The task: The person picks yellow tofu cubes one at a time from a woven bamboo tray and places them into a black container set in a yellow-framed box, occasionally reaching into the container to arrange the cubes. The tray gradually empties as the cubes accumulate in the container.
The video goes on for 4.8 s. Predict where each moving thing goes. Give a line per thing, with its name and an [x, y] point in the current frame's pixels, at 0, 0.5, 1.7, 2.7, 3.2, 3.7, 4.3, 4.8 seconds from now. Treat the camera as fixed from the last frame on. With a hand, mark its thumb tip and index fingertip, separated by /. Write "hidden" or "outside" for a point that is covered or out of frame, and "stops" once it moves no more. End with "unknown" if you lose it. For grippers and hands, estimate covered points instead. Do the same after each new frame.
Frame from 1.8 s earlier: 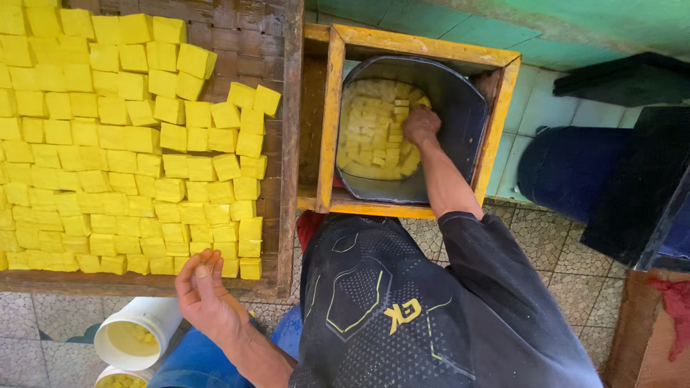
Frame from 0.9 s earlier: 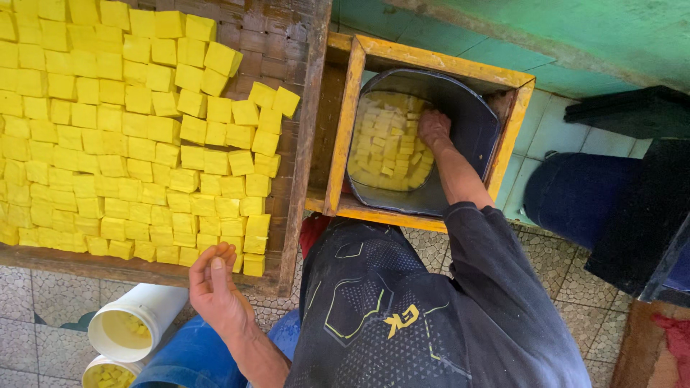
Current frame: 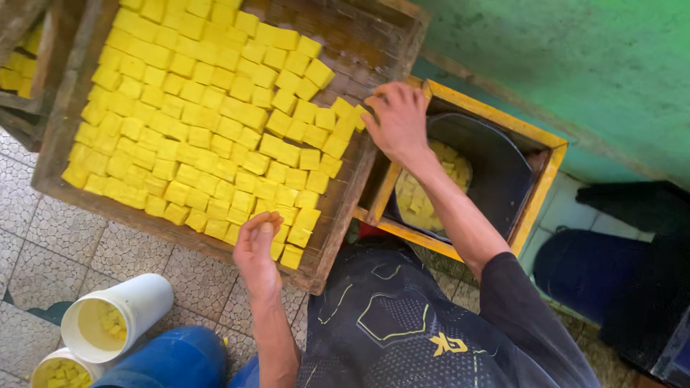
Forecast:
bunch of yellow tofu cubes: [350, 112] [335, 108] [269, 202] [397, 167] [424, 219] [422, 218] hidden hidden
bunch of yellow tofu cubes: [340, 137] [340, 137] [340, 137] [340, 137] [340, 137] [340, 137] [339, 131] [304, 136]
left hand: [266, 225]/[266, 217] [252, 231]/[252, 221] [233, 197]/[250, 188] [348, 171]/[367, 150] [289, 221]/[286, 205] [270, 233]/[265, 223] [240, 238]/[239, 227] [255, 204]/[257, 191]
right hand: [368, 119]/[375, 105] [339, 111]/[343, 95] [296, 93]/[303, 76] [407, 168]/[387, 152] [407, 212]/[417, 215] [411, 204]/[434, 211] [335, 136]/[337, 121] [296, 150]/[301, 127]

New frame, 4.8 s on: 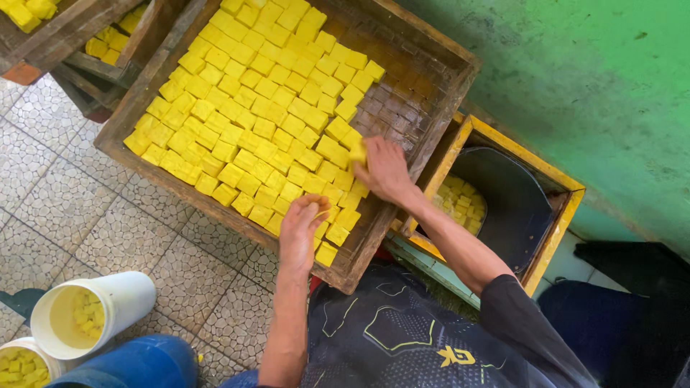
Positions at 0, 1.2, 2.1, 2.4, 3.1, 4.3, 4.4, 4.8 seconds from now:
bunch of yellow tofu cubes: [358, 153] [279, 212] [474, 209] [457, 240] hidden hidden hidden hidden
bunch of yellow tofu cubes: hidden [369, 172] [369, 172] [369, 172] [378, 166] [303, 208] [297, 206] [295, 205]
left hand: [312, 203]/[314, 193] [253, 212]/[268, 195] [356, 217]/[365, 205] [326, 219]/[327, 206] [356, 142]/[366, 130] [282, 202]/[298, 186] [278, 196]/[294, 180] [247, 197]/[287, 175]
right hand: [354, 162]/[363, 143] [299, 170]/[308, 146] [476, 200]/[462, 206] [453, 247]/[459, 237] [380, 174]/[386, 158] [331, 180]/[335, 166] [329, 172]/[335, 158] [302, 234]/[297, 197]

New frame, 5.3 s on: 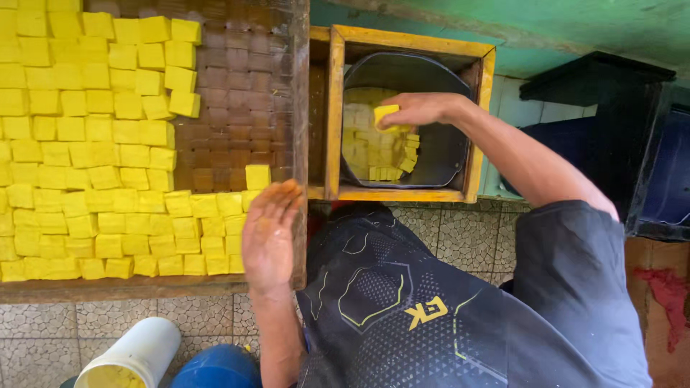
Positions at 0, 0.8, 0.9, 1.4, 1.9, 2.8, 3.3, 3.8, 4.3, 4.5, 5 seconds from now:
bunch of yellow tofu cubes: [183, 43] [183, 43] [183, 43] [140, 3] [134, 88] [189, 213] [151, 203] [149, 197] [206, 172] [319, 147] [342, 142]
left hand: [265, 220]/[275, 184] [214, 220]/[206, 203] [214, 210]/[208, 195] [208, 232]/[202, 219] [157, 192]/[148, 179] [154, 221]/[168, 200] [103, 223]/[124, 187] [96, 229]/[110, 180] [154, 184]/[172, 133] [272, 168]/[262, 134] [243, 209]/[242, 193]
right hand: [379, 127]/[377, 124] [346, 85]/[347, 86] [263, 24]/[264, 19] [144, 6]/outside [151, 106]/[128, 80] [100, 52]/[105, 30] [154, 212]/[116, 196] [154, 96]/[151, 78] [198, 191]/[182, 116] [317, 145]/[306, 116] [339, 154]/[330, 125]

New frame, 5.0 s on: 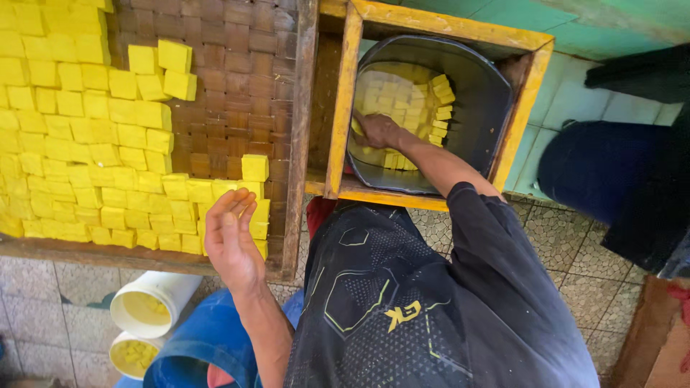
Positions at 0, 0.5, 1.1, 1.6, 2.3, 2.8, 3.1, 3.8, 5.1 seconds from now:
bunch of yellow tofu cubes: [177, 70] [177, 70] [157, 59] [120, 46] [179, 199] [162, 211] [143, 209] [269, 190] hidden
left hand: [228, 213]/[230, 195] [205, 225]/[207, 208] [181, 230]/[183, 215] [156, 213]/[160, 198] [156, 198]/[167, 179] [142, 216]/[153, 192] [112, 228]/[122, 199] [213, 189]/[227, 144] [151, 95]/[129, 82]
right hand: [353, 141]/[349, 106] [356, 129]/[356, 121] [154, 54]/[148, 32] [129, 46]/[121, 17] [106, 64]/[103, 37] [118, 124]/[108, 92] [128, 165]/[103, 128] [261, 187]/[261, 136] [243, 168]/[237, 154]

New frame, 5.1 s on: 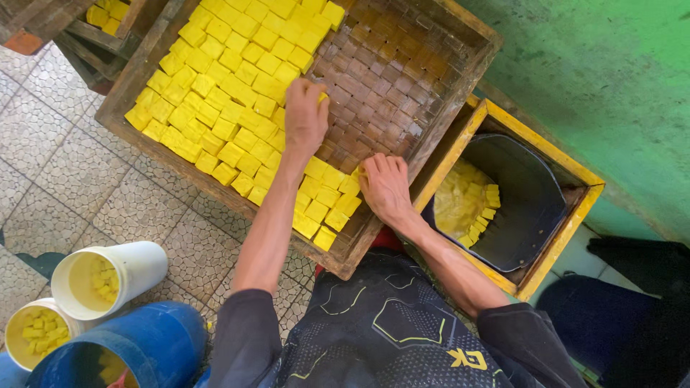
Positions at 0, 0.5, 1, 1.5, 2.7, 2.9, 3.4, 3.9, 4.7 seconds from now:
bunch of yellow tofu cubes: [359, 175] [309, 188] [268, 196] [269, 191] [441, 190] [465, 178] [471, 169] hidden hidden
pair of yellow tofu cubes: hidden hidden hidden hidden [306, 169] [306, 169] [306, 169] [318, 171] [489, 184]
pair of yellow tofu cubes: hidden hidden hidden hidden hidden hidden hidden [293, 177] [275, 172]
left hand: [328, 100]/[323, 85] [281, 178]/[297, 169] [240, 190]/[257, 181] [242, 192]/[253, 180] [389, 184]/[397, 163] [379, 184]/[385, 168] [288, 199]/[283, 188] [295, 163]/[307, 143] [273, 182]/[261, 165]
right hand: [359, 177]/[362, 165] [311, 196]/[318, 175] [296, 132]/[304, 114] [272, 134]/[282, 115] [451, 182]/[455, 166] [471, 166]/[474, 166] [468, 160]/[471, 160] [326, 191]/[327, 177] [491, 175]/[488, 175]

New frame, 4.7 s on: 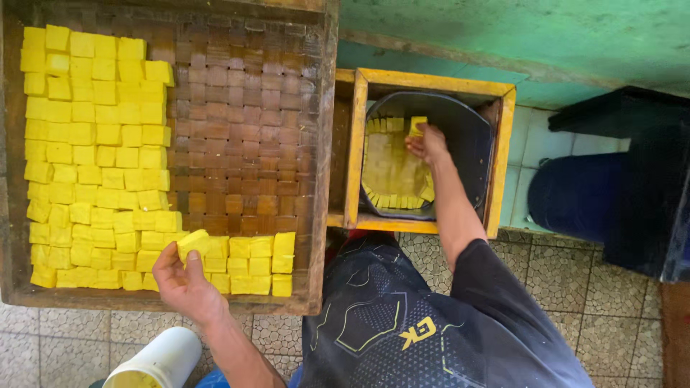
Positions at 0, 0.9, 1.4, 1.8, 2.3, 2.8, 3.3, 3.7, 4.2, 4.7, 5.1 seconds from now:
pair of yellow tofu cubes: [193, 245] [417, 137] [419, 131] hidden hidden hidden hidden hidden hidden hidden hidden
bunch of yellow tofu cubes: [155, 135] [155, 135] [155, 135] [155, 135] [125, 75] [127, 149] [200, 236] [192, 253] [181, 250] [164, 254] [250, 190]
left hand: [197, 254]/[174, 247] [364, 184]/[355, 164] [271, 230]/[262, 219] [250, 233]/[244, 226] [227, 261]/[220, 253] [171, 221]/[156, 216] [178, 237]/[186, 222] [165, 264]/[175, 240] [164, 260]/[166, 244] [122, 283]/[133, 233] [212, 185]/[235, 156]
right hand: [415, 117]/[415, 117] [412, 134]/[408, 133] [413, 125]/[413, 137] [192, 29]/[195, 17] [131, 70]/[127, 49] [155, 161]/[132, 138] [131, 129]/[131, 111] [126, 152]/[131, 132] [134, 191]/[139, 162] [186, 286]/[144, 248] [245, 214]/[248, 140]

